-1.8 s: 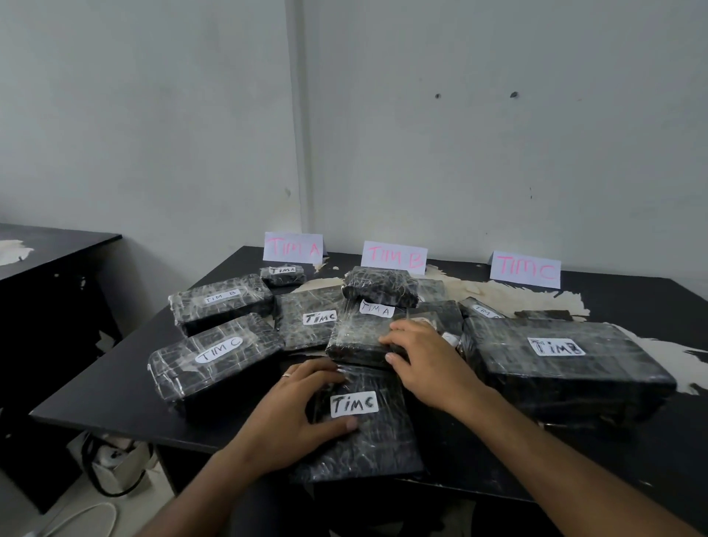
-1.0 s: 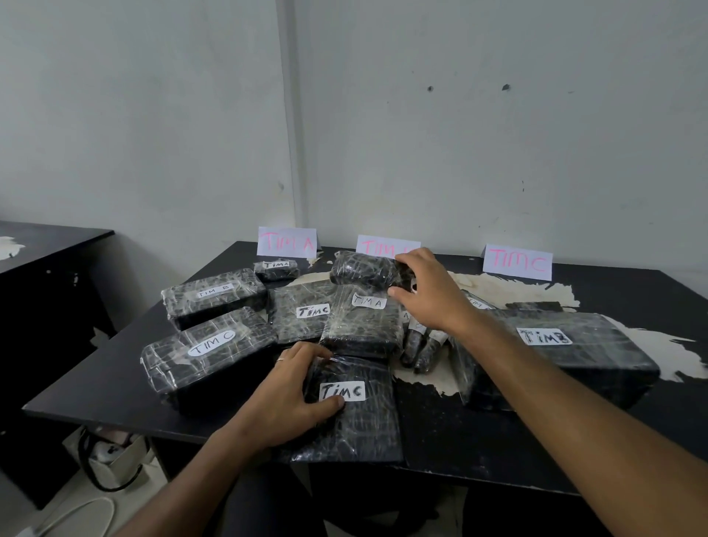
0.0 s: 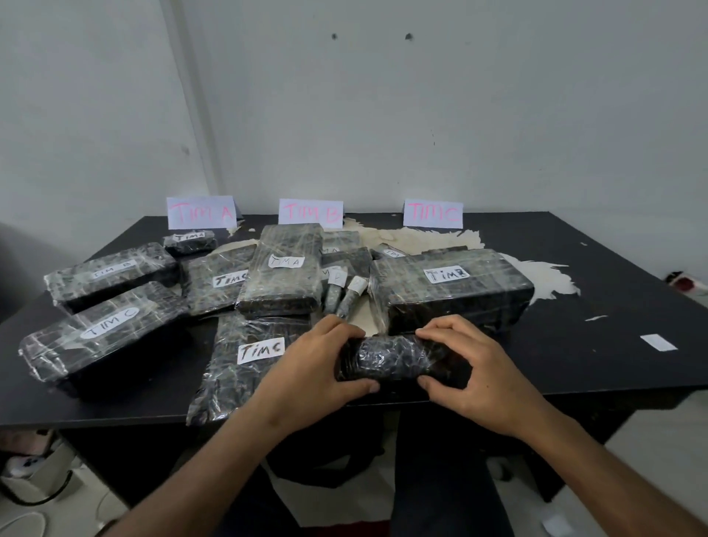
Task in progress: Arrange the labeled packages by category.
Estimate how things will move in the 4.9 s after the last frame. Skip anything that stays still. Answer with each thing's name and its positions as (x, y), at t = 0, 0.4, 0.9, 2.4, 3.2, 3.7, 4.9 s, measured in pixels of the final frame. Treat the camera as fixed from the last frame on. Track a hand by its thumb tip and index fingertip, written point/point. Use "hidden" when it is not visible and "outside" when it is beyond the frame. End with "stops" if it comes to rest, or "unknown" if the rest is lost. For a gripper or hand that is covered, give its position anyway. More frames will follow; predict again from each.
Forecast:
small rounded black wrapped package: (396, 359) (418, 354) stops
small white C sticker: (658, 342) (658, 342) (658, 342) (659, 342) (638, 324) (511, 307) (411, 345)
left hand: (379, 385)/(366, 332) (406, 377)/(383, 331) (552, 391)/(551, 371) (581, 362)/(570, 356) (581, 362)/(572, 353) (496, 315)/(498, 315) (406, 342)/(409, 330)
right hand: (419, 379)/(413, 333) (440, 370)/(436, 332) (550, 334)/(554, 321) (669, 335)/(649, 336) (648, 317)/(638, 310) (509, 301)/(506, 301) (408, 338)/(410, 330)

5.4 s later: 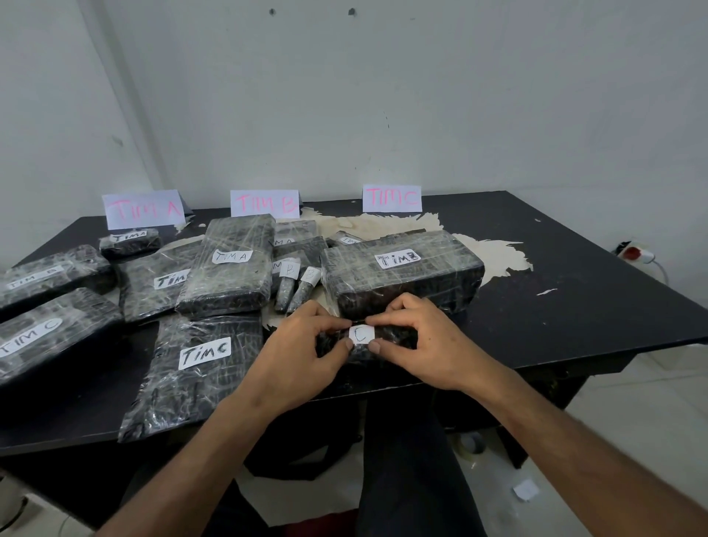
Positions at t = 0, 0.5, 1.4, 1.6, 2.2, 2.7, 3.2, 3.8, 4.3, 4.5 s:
large wrapped box labeled TIM B: (403, 272) (403, 272) (396, 271) (397, 270) (398, 269) (401, 266) (392, 200) (364, 194) (357, 193) (351, 190)
long wrapped box labeled TIM A: (229, 265) (229, 265) (229, 265) (229, 265) (229, 265) (229, 265) (229, 265) (227, 271) (241, 274) (256, 284)
left hand: (352, 336)/(352, 318) (356, 337)/(353, 324) (352, 292)/(325, 257) (355, 280)/(324, 247) (355, 279)/(323, 244) (357, 274)/(333, 248) (339, 190)/(321, 179) (282, 219)/(261, 218) (292, 223)/(266, 242) (304, 230)/(280, 242)
right hand: (368, 344)/(362, 317) (374, 335)/(376, 317) (408, 274)/(420, 262) (420, 266)/(444, 244) (423, 269)/(452, 248) (434, 258)/(467, 241) (448, 180)/(453, 188) (411, 169)/(419, 181) (402, 164)/(412, 175) (397, 161)/(405, 172)

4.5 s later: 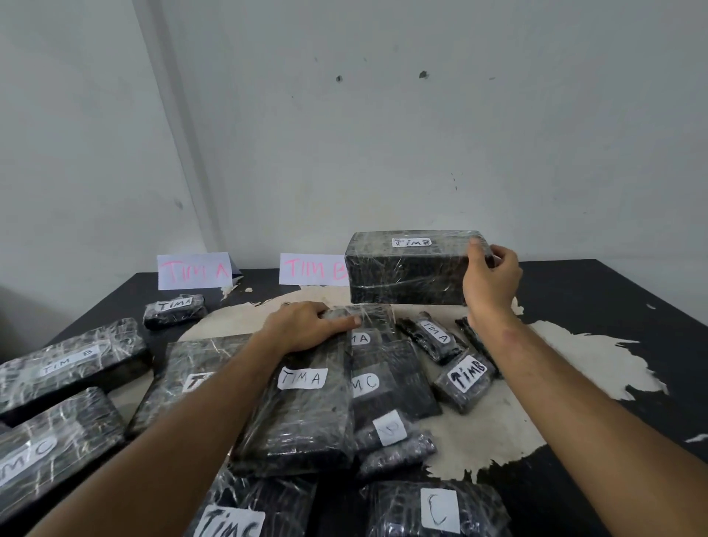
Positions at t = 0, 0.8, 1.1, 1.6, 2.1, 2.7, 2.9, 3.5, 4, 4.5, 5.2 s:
large wrapped box labeled TIM B: (415, 267) (292, 277) (269, 288) (269, 290) (280, 294) (283, 298) (282, 299) (284, 300) (289, 300) (288, 301) (290, 294)
long wrapped box labeled TIM A: (299, 390) (324, 395) stops
flat wrapped package labeled TIM A: (367, 330) (367, 330) (367, 330) (377, 334) (405, 337) (414, 340) stops
folded paper TIM B sign: (313, 269) (313, 269) (313, 269) (313, 269) (313, 269) (313, 269) (313, 269) (316, 262) (309, 260) stops
left hand: (359, 318)/(328, 321) (233, 268)/(247, 278) (203, 275)/(221, 288) (207, 280)/(219, 292) (216, 288)/(226, 304) (257, 279)/(233, 295) (255, 285)/(233, 299) (256, 274)/(238, 288) (262, 275)/(247, 282) (259, 279)/(246, 286) (302, 292)/(288, 275)
right hand: (475, 240)/(483, 250) (345, 246)/(346, 255) (336, 270)/(330, 272) (356, 310)/(356, 308) (397, 310)/(394, 307) (359, 281)/(357, 286) (330, 275)/(333, 277) (353, 276)/(357, 285) (346, 271)/(352, 274) (340, 258)/(349, 273) (391, 307)/(399, 311)

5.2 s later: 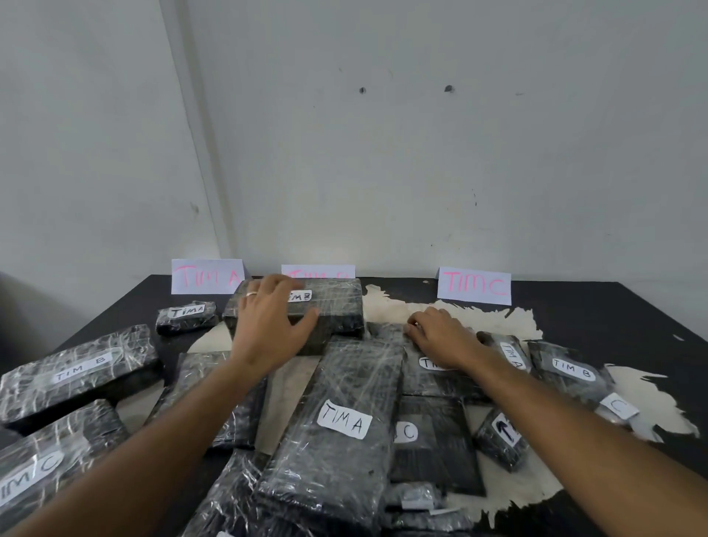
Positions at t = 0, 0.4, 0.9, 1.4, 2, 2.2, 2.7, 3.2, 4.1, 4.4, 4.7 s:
long wrapped box labeled TIM A: (340, 432) (338, 431) (337, 431) (342, 438) (343, 438) (342, 438) (345, 439) (344, 437) (348, 421) (351, 422) (381, 401)
flat wrapped package labeled TIM A: (429, 363) (433, 361) (444, 365) (444, 365) (444, 365) (444, 365) (450, 380) (450, 374) (523, 358) stops
small wrapped packet labeled TIM A: (507, 353) (507, 353) (512, 357) (518, 360) (523, 354) (493, 329) (438, 353) (444, 349) (501, 333) stops
left hand: (318, 309)/(303, 290) (368, 383)/(355, 349) (384, 379)/(360, 350) (416, 413)/(367, 350) (417, 411)/(367, 350) (417, 410)/(367, 349) (418, 411)/(368, 349) (417, 406)/(368, 344) (353, 365)/(336, 352) (339, 381)/(327, 397) (374, 373)/(366, 392)
right hand: (406, 325)/(414, 330) (415, 317)/(423, 325) (468, 320)/(471, 312) (507, 354)/(525, 344) (523, 351)/(534, 330) (503, 314)/(507, 297) (439, 340)/(483, 330) (444, 348)/(470, 346) (428, 341)/(438, 349) (379, 386)/(399, 386) (403, 358)/(426, 335)

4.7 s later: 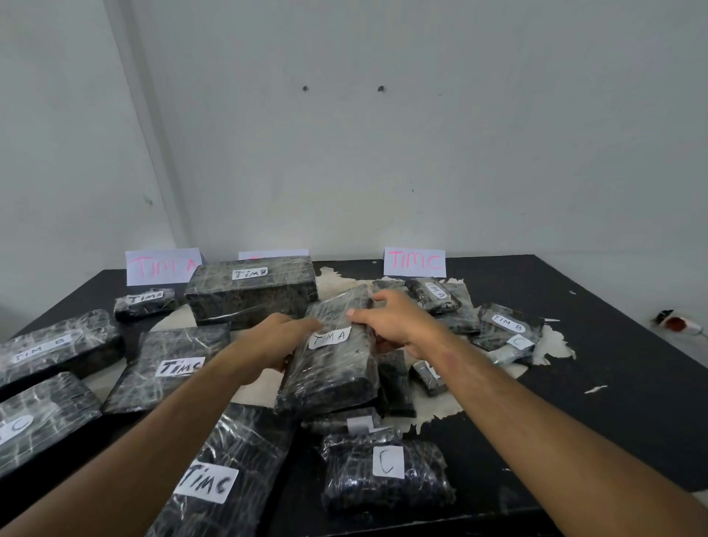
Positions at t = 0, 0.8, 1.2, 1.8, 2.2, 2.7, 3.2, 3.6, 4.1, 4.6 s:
large wrapped box labeled TIM B: (252, 288) (252, 288) (252, 288) (252, 288) (254, 287) (258, 294) (268, 306) (263, 304) stops
long wrapped box labeled TIM A: (331, 352) (378, 314) (374, 309) stops
thin wrapped stick package with white label: (345, 423) (345, 423) (352, 422) (335, 373) (267, 334) (234, 313) (208, 282) (224, 259) (214, 252) (236, 274)
left hand: (322, 327)/(317, 347) (356, 312)/(348, 304) (345, 419)/(349, 406) (334, 381)/(328, 375) (271, 335)/(268, 345) (239, 316)/(237, 324) (214, 284)/(212, 296) (230, 261)/(229, 271) (217, 253)/(213, 265) (231, 292)/(225, 290)
right hand: (346, 313)/(368, 297) (387, 298)/(395, 286) (370, 416)/(357, 399) (339, 350)/(330, 341) (290, 298)/(297, 260) (284, 310)/(286, 270) (289, 326)/(296, 278) (222, 278)/(235, 268) (240, 270)/(252, 279) (245, 269)/(265, 283)

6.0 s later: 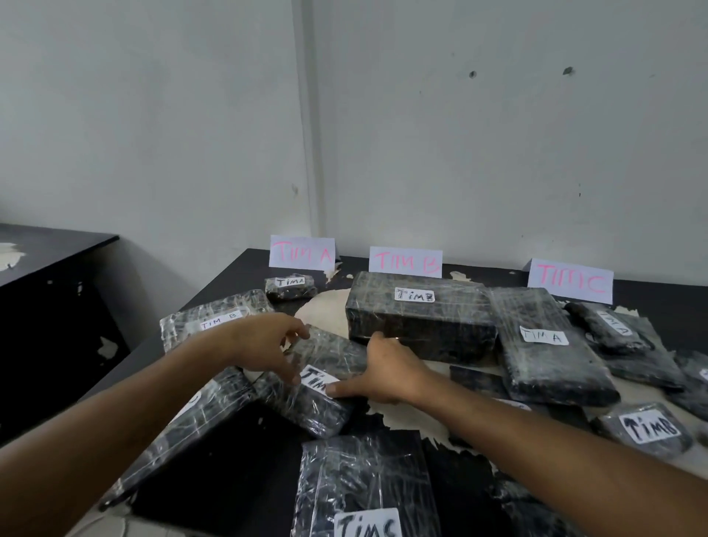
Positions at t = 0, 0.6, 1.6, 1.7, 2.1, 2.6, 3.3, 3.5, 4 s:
small wrapped packet labeled TIM A: (608, 328) (608, 328) (608, 328) (608, 328) (614, 329) (620, 330) (623, 332) (639, 339) (650, 355)
square wrapped package labeled TIM C: (315, 380) (328, 367) (413, 318) (448, 312) (600, 303) (692, 316) (686, 316) (704, 319) (704, 319)
flat wrapped pouch labeled TIM B: (694, 376) (694, 376) (694, 376) (694, 376) (694, 376) (694, 376) (694, 376) outside outside
left hand: (300, 379)/(310, 332) (299, 344)/(302, 329) (375, 307)/(376, 297) (406, 302)/(406, 296) (568, 298)/(544, 294) (636, 349)/(625, 310) (645, 364)/(620, 310) (662, 375)/(634, 313) (680, 391)/(650, 326)
right hand: (325, 392)/(368, 359) (329, 381)/(369, 331) (450, 301)/(463, 270) (484, 289)/(492, 269) (635, 272)/(625, 263) outside (689, 316)/(700, 322) (693, 365)/outside outside

